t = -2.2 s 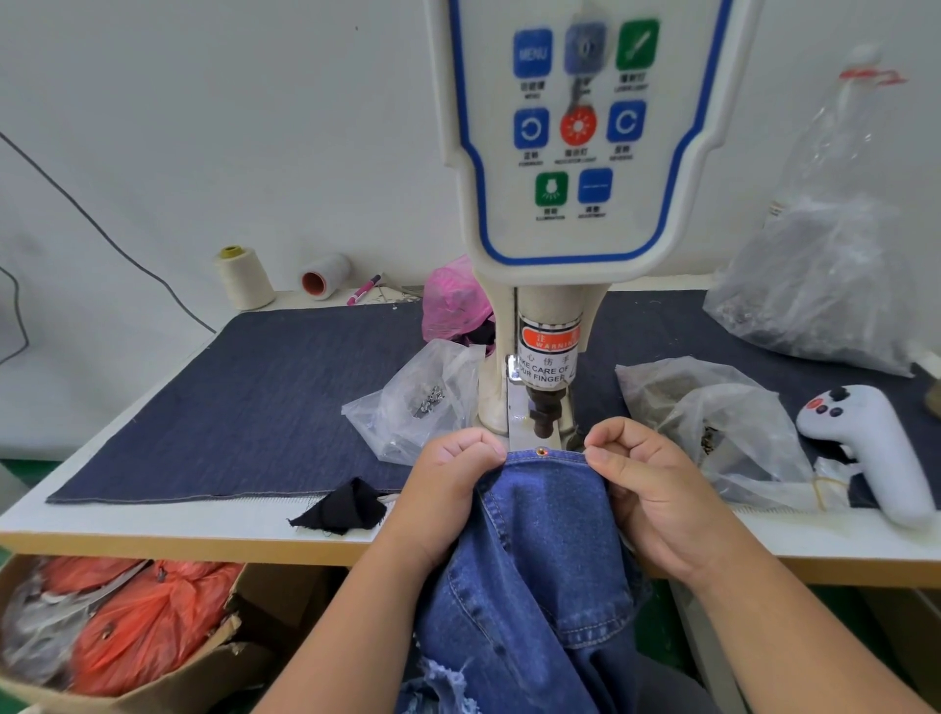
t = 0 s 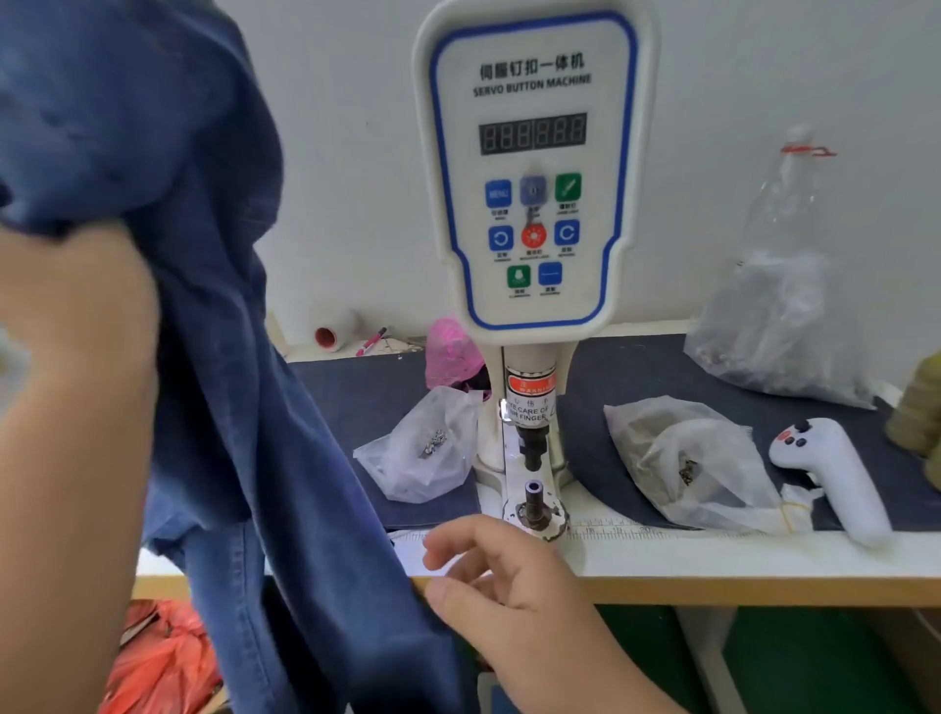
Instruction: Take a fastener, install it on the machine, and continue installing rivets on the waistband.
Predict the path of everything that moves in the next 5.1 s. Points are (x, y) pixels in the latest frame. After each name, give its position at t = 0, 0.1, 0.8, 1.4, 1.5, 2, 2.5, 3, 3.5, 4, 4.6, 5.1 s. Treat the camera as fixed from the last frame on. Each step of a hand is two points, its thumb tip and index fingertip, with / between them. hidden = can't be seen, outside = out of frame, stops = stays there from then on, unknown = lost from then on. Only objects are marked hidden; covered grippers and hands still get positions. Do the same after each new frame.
blue denim jeans: hidden (286, 377) (322, 461) stops
small silver rivet tack: hidden hidden hidden hidden hidden hidden (521, 458) (531, 480) (534, 486) stops
right hand: (425, 584)/(415, 556) (450, 574)/(436, 557) (704, 486)/(692, 495) (708, 491)/(694, 502) (708, 488)/(694, 501) (708, 488)/(696, 502) (707, 486)/(693, 499) (707, 485)/(695, 501) (696, 477)/(693, 487) (696, 480)/(692, 487) (690, 469)/(688, 487) (717, 459)/(706, 473)

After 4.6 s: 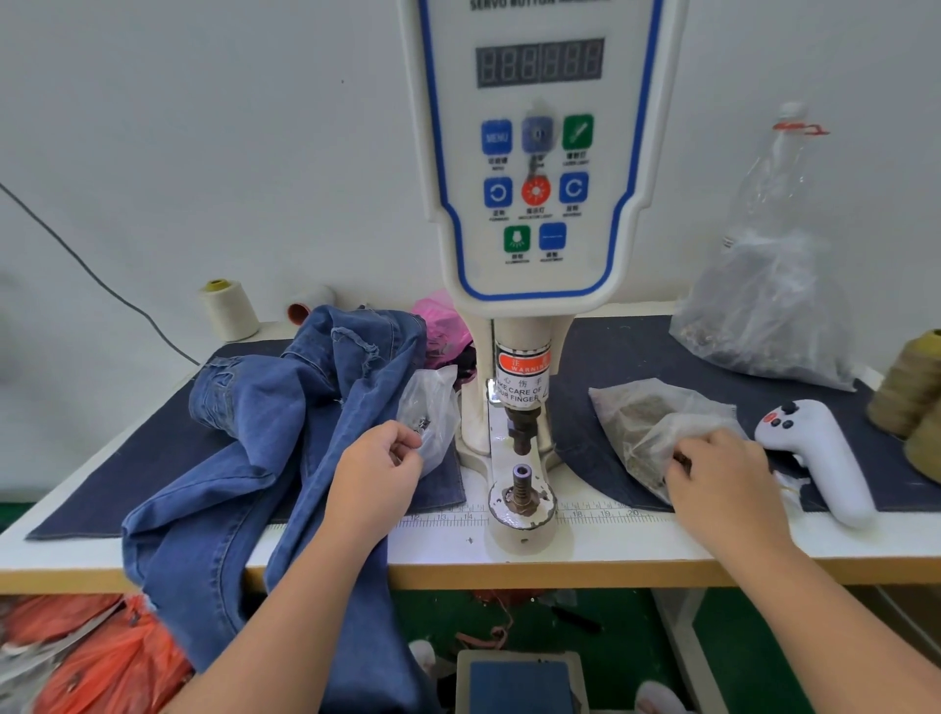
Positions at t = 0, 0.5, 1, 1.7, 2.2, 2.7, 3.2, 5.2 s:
small brass rivet cap: hidden hidden hidden (539, 443) (538, 442) (519, 451) hidden hidden
right hand: (678, 451)/(676, 469) (706, 442)/(695, 455) (616, 449)/(609, 490) (536, 441)/(516, 460) (532, 452)/(513, 467) (535, 469)/(496, 457) (533, 494)/(502, 458) (501, 451)/(495, 381)

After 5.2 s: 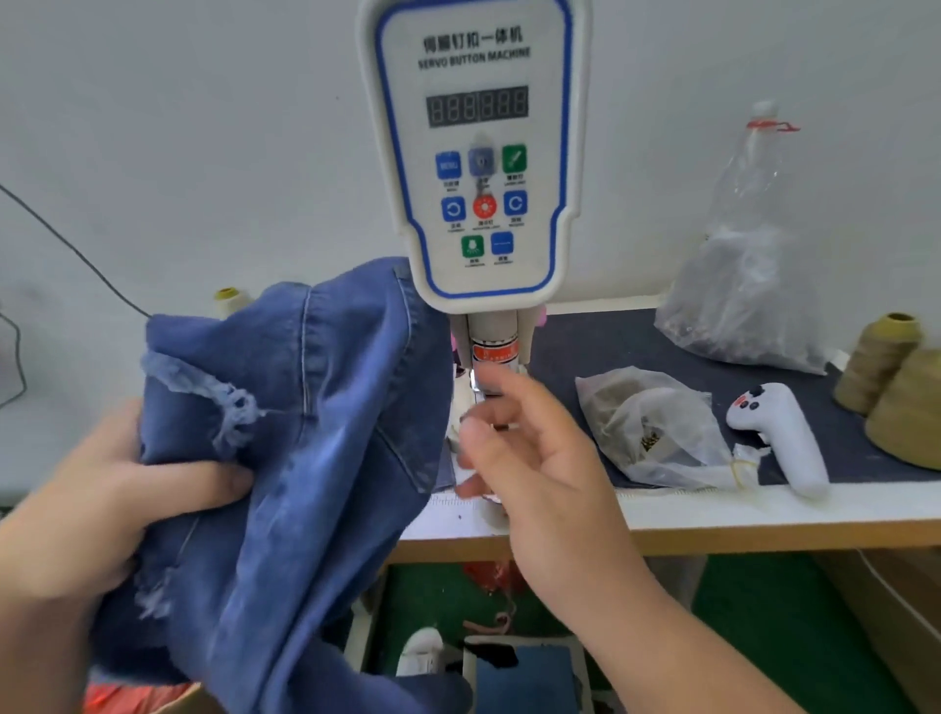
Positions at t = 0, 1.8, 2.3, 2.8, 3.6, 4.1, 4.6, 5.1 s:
blue denim jeans: hidden (477, 655) (451, 600) (472, 606) (494, 576) (491, 557) (482, 536) (497, 535)
right hand: (465, 423)/(459, 365) (507, 601)/(494, 600) (517, 660)/(521, 562) (510, 616)/(522, 560) (510, 501)/(511, 483) (517, 451)/(512, 451) (516, 426)/(517, 411) (534, 416)/(541, 398)

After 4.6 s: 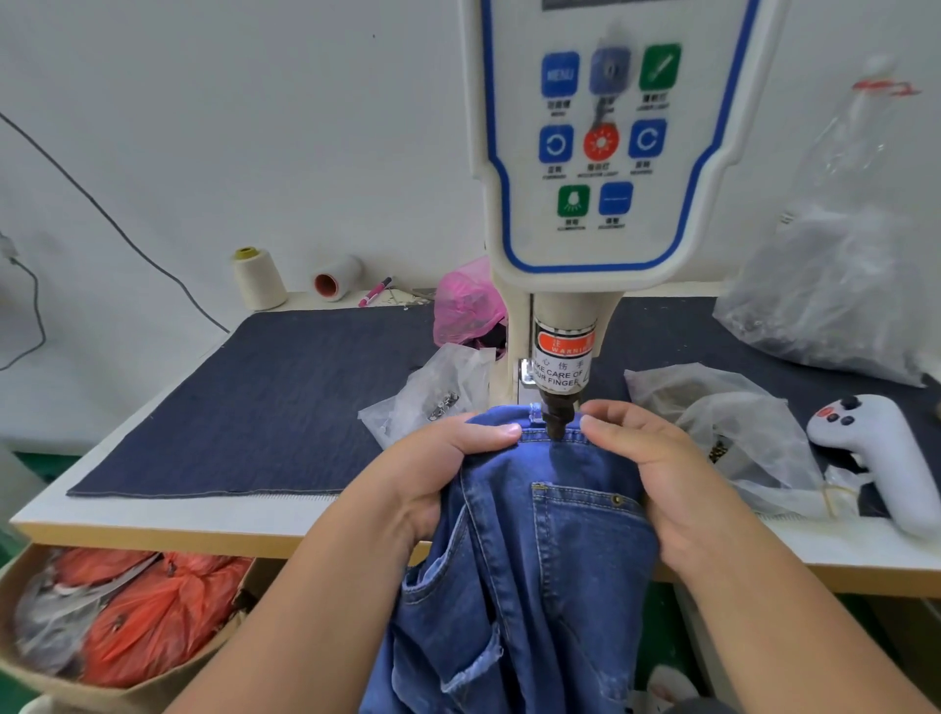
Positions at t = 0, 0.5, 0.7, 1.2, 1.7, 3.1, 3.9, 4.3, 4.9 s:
blue denim jeans: (529, 559) (539, 551) stops
left hand: (522, 444)/(547, 426) (545, 429)/(536, 406) (551, 429)/(540, 405) (541, 426)/(528, 415) stops
right hand: (573, 430)/(573, 411) (585, 414)/(594, 395) (589, 412)/(597, 390) (584, 420)/(591, 404) stops

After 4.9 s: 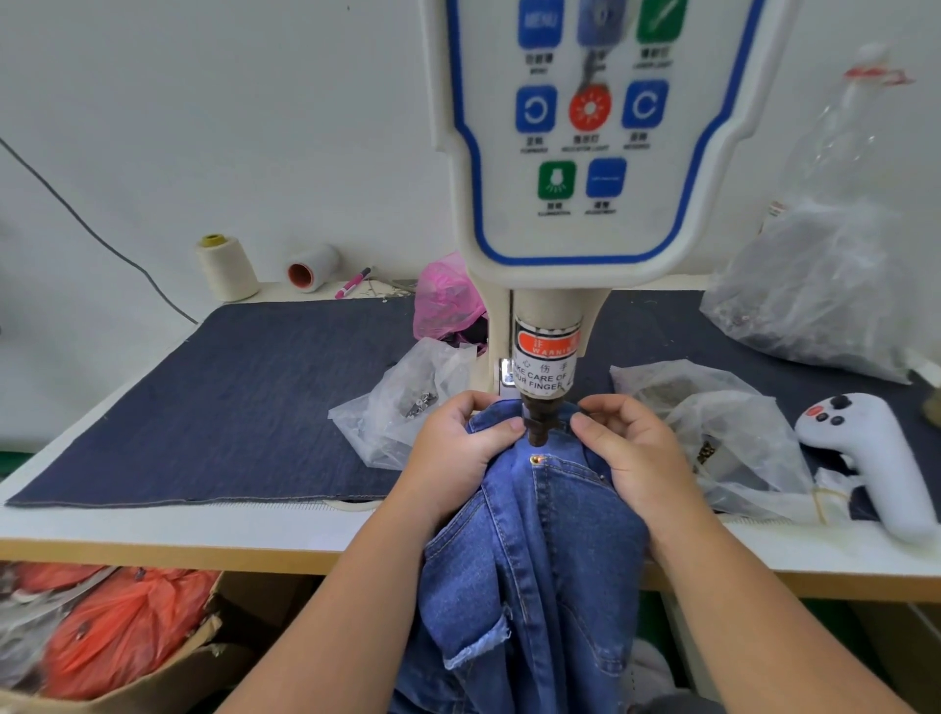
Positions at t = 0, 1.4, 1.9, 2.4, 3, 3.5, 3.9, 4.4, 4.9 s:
blue denim jeans: (526, 559) (403, 664) (112, 569) (208, 423) (288, 439) stops
left hand: (520, 428)/(512, 415) (425, 507)/(416, 368) unknown
right hand: (569, 416)/(576, 401) (458, 644)/(462, 598) (156, 607)/(211, 435) (376, 679)/(362, 634) (683, 443)/(669, 442) (684, 468)/(680, 474) stops

